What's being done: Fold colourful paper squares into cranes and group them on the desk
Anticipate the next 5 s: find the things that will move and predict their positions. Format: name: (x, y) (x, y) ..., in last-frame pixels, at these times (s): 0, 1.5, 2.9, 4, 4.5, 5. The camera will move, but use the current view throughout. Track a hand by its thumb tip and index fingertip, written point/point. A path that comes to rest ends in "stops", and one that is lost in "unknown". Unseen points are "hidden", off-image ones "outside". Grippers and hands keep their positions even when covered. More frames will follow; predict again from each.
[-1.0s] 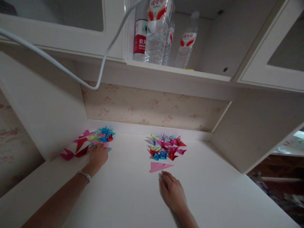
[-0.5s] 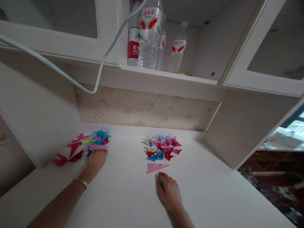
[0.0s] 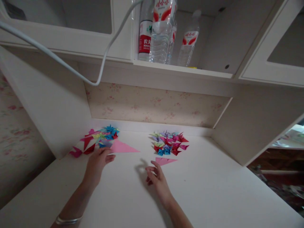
pink paper airplane: hidden (146, 173) (145, 174) (165, 160) stops
pink paper airplane: (164, 161) (164, 161) (164, 161) (164, 161) (164, 161) (156, 160)
right hand: (150, 169)/(152, 163) (157, 168)/(152, 178) (163, 167)/(156, 179) (172, 158)/(172, 161) (171, 157)/(175, 160) (171, 161)/(172, 163)

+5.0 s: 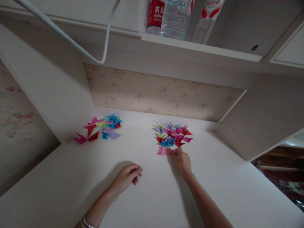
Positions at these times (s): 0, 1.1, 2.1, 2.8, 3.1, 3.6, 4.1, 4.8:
lavender paper airplane: (114, 134) (114, 134) (114, 132) (122, 134) (137, 144) (152, 156) (149, 154) (150, 155)
left hand: (142, 168)/(143, 174) (142, 168)/(142, 172) (118, 139)/(117, 140) (118, 139)/(117, 138) (126, 144)/(126, 144) (142, 156)/(143, 152) (142, 156)/(143, 153) (139, 153)/(142, 154)
right hand: (174, 152)/(175, 154) (175, 155)/(171, 151) (177, 152)/(173, 151) (178, 152)/(175, 150) (163, 157)/(161, 154) (158, 155)/(157, 159) (154, 157)/(153, 162) (154, 156)/(155, 167)

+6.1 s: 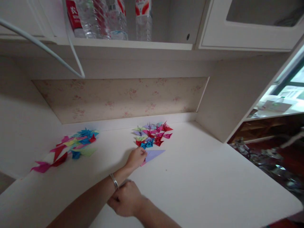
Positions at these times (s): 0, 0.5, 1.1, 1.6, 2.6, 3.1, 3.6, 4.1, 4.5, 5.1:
blue origami boat: (76, 155) (76, 155) (76, 155) (76, 155) (73, 154) (75, 154) (74, 152) (123, 167) (118, 173) (116, 173)
left hand: (146, 153)/(146, 155) (143, 155)/(144, 156) (141, 152)/(140, 156) (109, 169)/(102, 179) unknown
right hand: (110, 200)/(115, 203) (111, 199)/(115, 202) (110, 196)/(115, 202) (108, 194)/(113, 204) (66, 164)/(71, 157) (71, 163)/(71, 163) (75, 156)/(75, 153) (127, 165)/(126, 165) (122, 171)/(119, 172) (121, 171)/(122, 166)

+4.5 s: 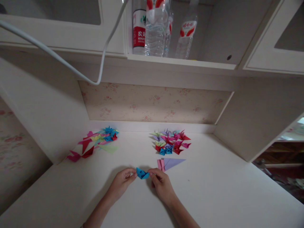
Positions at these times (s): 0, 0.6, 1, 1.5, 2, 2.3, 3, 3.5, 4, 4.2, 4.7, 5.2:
blue origami boat: (143, 174) (141, 173) (141, 175) (142, 173) (142, 174) (146, 171) (190, 151) (187, 148) stops
left hand: (138, 174)/(138, 174) (138, 174)/(139, 174) (138, 174)/(139, 175) (138, 174)/(140, 173) (139, 175)/(140, 174) (139, 176)/(140, 175) (138, 174)/(138, 176) (137, 173)/(138, 176) (137, 173)/(138, 177) (138, 174)/(139, 177) (134, 172)/(136, 174) (85, 159)/(82, 157)
right hand: (150, 173)/(146, 173) (149, 173)/(148, 168) (147, 177)/(147, 183) (149, 173)/(148, 181) (150, 171)/(147, 176) (155, 169)/(152, 174) (195, 149)/(193, 152) (192, 146)/(190, 147) (193, 148)/(191, 147) (196, 152)/(195, 151) (165, 180)/(163, 181) (152, 186)/(149, 189)

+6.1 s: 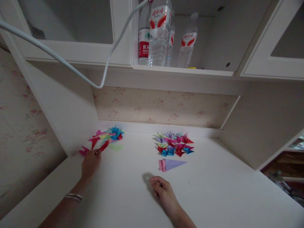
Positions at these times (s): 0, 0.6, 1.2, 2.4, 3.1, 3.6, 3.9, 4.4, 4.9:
red origami boat: (103, 147) (151, 171) (151, 171) (152, 172) (151, 169) (184, 162) (191, 155) stops
left hand: (100, 151)/(101, 152) (145, 168)/(147, 173) (144, 168)/(145, 171) (146, 172)/(146, 171) (146, 167)/(145, 169) (180, 154)/(181, 158) (188, 150)/(188, 153) (185, 152)/(186, 154) (172, 154)/(174, 157)
right hand: (151, 180)/(149, 182) (158, 167)/(155, 170) (159, 168)/(156, 172) (160, 167)/(157, 171) (164, 167)/(161, 170) (154, 176)/(151, 181) stops

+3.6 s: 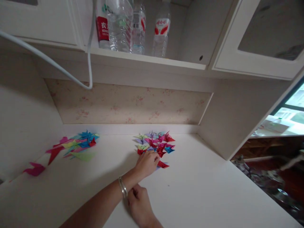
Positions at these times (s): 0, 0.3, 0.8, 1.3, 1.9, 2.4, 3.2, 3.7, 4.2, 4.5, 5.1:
red origami boat: (162, 165) (171, 155) stops
magenta origami crane: (35, 170) (35, 170) (35, 170) (35, 170) (35, 170) (35, 170) (59, 171) (116, 182) (113, 182) (111, 189) (110, 191)
left hand: (157, 157)/(159, 162) (167, 151)/(167, 153) (164, 153)/(166, 154) (149, 159)/(151, 161) (106, 178)/(97, 190) (103, 178)/(94, 188) (103, 175)/(100, 182) (111, 195)/(114, 189) (107, 187)/(112, 185) (107, 194)/(112, 191) (109, 197)/(112, 197)
right hand: (127, 189)/(123, 196) (125, 192)/(120, 199) (125, 191)/(120, 196) (127, 191)/(121, 197) (121, 195)/(119, 201) (23, 196)/(22, 194) (60, 171)/(57, 172) (118, 188)/(114, 187) (116, 187)/(119, 175) (108, 196)/(112, 180) (105, 200)/(112, 176)

